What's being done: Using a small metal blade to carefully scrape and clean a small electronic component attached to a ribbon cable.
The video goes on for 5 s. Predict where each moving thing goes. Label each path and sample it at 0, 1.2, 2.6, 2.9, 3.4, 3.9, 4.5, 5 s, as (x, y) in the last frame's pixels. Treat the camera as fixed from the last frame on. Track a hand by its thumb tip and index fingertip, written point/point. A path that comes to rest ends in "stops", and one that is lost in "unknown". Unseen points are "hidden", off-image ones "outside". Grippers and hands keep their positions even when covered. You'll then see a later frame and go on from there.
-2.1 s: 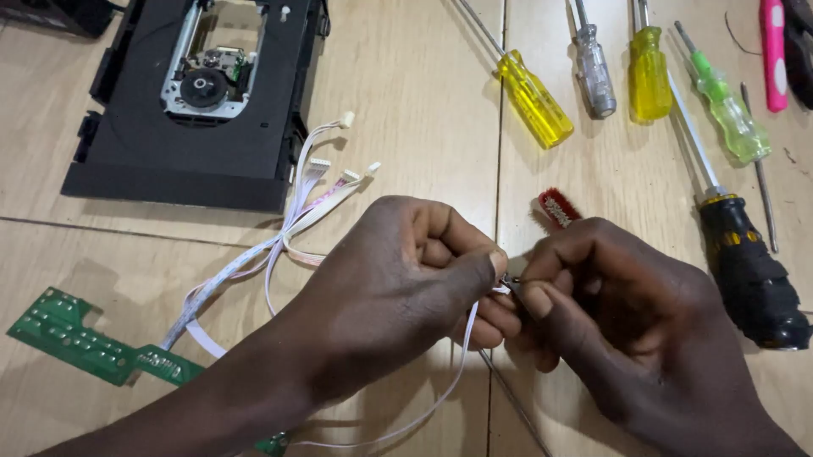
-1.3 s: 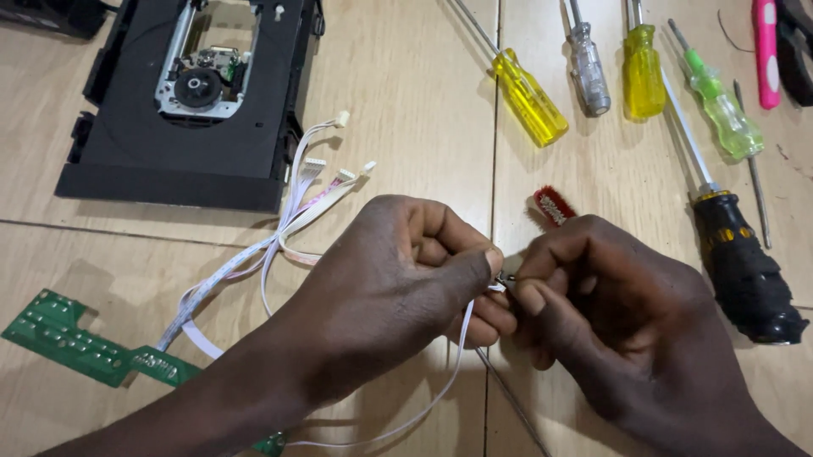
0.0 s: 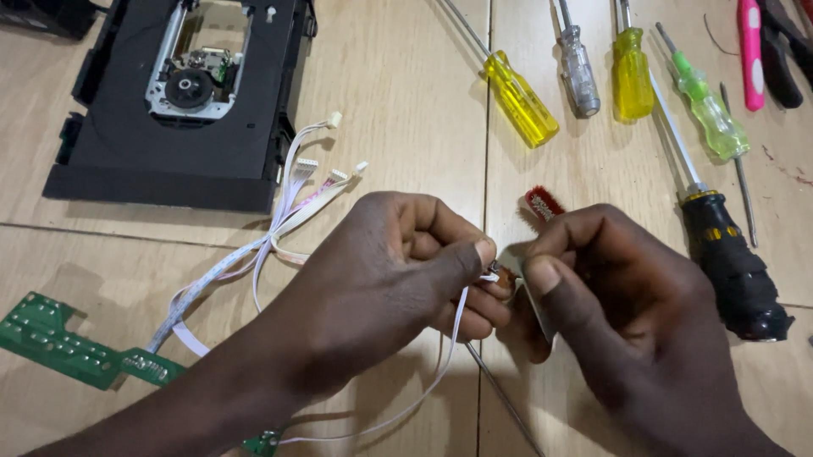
small metal blade: (535, 305) (548, 278) (527, 286) (524, 285) (539, 267) (548, 273) (535, 278) (530, 285)
small brown component on white ribbon cable: (499, 275) (517, 296) (506, 285) (505, 284) (504, 292) (502, 299) (504, 296) (498, 293)
left hand: (498, 246)/(492, 268) (523, 279)/(516, 278) (504, 302)/(512, 279) (504, 299)/(511, 281) (507, 271)/(509, 280) (501, 275)/(506, 271) (498, 270)/(497, 269) (492, 267)/(484, 272)
right hand: (538, 261)/(534, 275) (528, 298)/(541, 282) (538, 297)/(533, 275) (535, 302)/(537, 274) (530, 295)/(532, 272) (542, 296)/(545, 285) (545, 290)/(547, 293) (529, 306)/(519, 281)

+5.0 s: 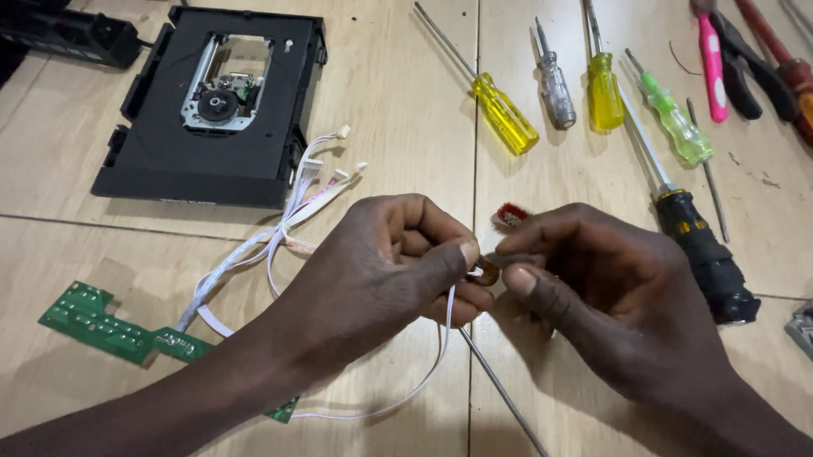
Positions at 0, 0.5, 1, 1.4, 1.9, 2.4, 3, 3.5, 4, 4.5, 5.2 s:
small metal blade: (511, 260) (507, 263) (514, 259) (520, 251) (497, 270) (493, 270) stops
left hand: (477, 245)/(472, 254) (488, 252)/(476, 262) (489, 257)/(479, 263) (479, 250)/(469, 255) (473, 251)/(486, 258) (471, 254)/(482, 261) (473, 255)/(487, 262) stops
right hand: (510, 278)/(502, 259) (504, 278)/(502, 259) (510, 268)/(507, 254) (517, 275)/(520, 250) (505, 286)/(517, 289) (497, 292)/(503, 287) (501, 290)/(497, 292) (499, 285)/(492, 289) (503, 284)/(499, 287) (501, 284)/(498, 289) (499, 280)/(495, 294)

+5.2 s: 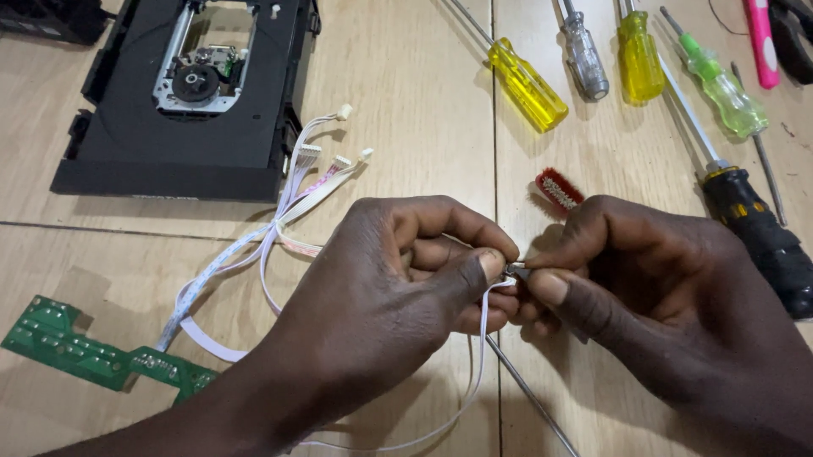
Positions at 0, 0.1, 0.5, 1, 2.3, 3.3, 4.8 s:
right hand: (538, 286)/(531, 301) (541, 287)/(532, 294) (538, 288)/(531, 291) (540, 298)/(539, 294) (537, 289)/(534, 294) (541, 294)/(538, 291) (536, 293)/(553, 309)

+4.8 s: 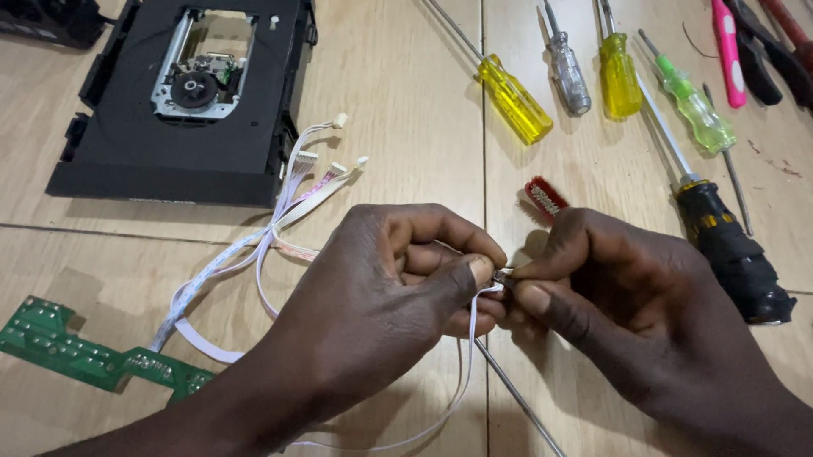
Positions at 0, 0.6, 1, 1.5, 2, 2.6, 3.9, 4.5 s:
small metal blade: (512, 283) (544, 255) (536, 274) (526, 296) (595, 261) (587, 271) (570, 262) (570, 263)
small brown component on white ribbon cable: (499, 284) (502, 284) (504, 285) (506, 286) (506, 286) (504, 287) (507, 295) (508, 298)
left hand: (491, 262)/(507, 273) (496, 263)/(506, 269) (496, 262)/(507, 271) (497, 263)/(507, 273) (496, 263)/(510, 268) (495, 267)/(495, 269) (503, 278)/(507, 278) (510, 283)/(509, 284)
right hand: (521, 295)/(537, 310) (556, 261)/(556, 271) (557, 262)/(533, 261) (531, 292)/(571, 298) (553, 270)/(548, 263) (546, 281)/(552, 272) (534, 263)/(525, 283) (533, 264)/(517, 291)

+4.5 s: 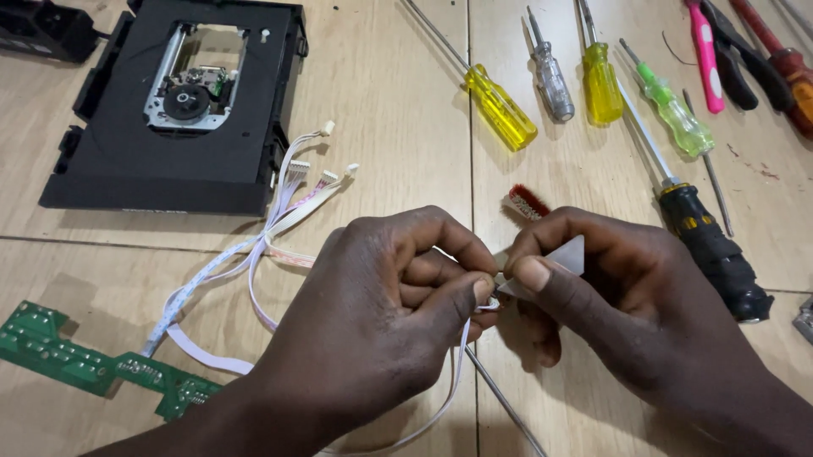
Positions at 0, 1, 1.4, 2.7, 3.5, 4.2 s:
small metal blade: (553, 264) (519, 277) (515, 267) (517, 275) (516, 269) (511, 274)
left hand: (495, 285)/(495, 286) (493, 278)/(491, 282) (486, 277)/(491, 279) (486, 290)/(496, 292) (484, 291)/(496, 289) (478, 297)/(499, 292)
right hand: (516, 265)/(502, 292) (530, 267)/(527, 295) (527, 268)/(514, 280) (527, 267)/(504, 268) (523, 275)/(496, 267) (514, 277)/(496, 276)

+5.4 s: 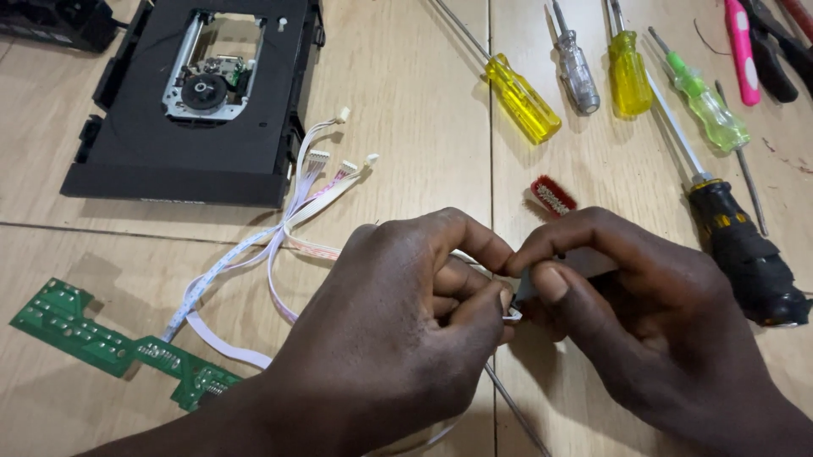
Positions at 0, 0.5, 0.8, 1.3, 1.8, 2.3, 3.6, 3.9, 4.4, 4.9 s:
right hand: (539, 274)/(523, 275) (538, 275)/(524, 279) (536, 275)/(525, 277) (538, 277)/(525, 279) (536, 278)/(524, 280) (547, 270)/(529, 267) (545, 273)/(523, 272) (543, 276)/(520, 267) (544, 271)/(528, 275) (544, 291)/(553, 296)

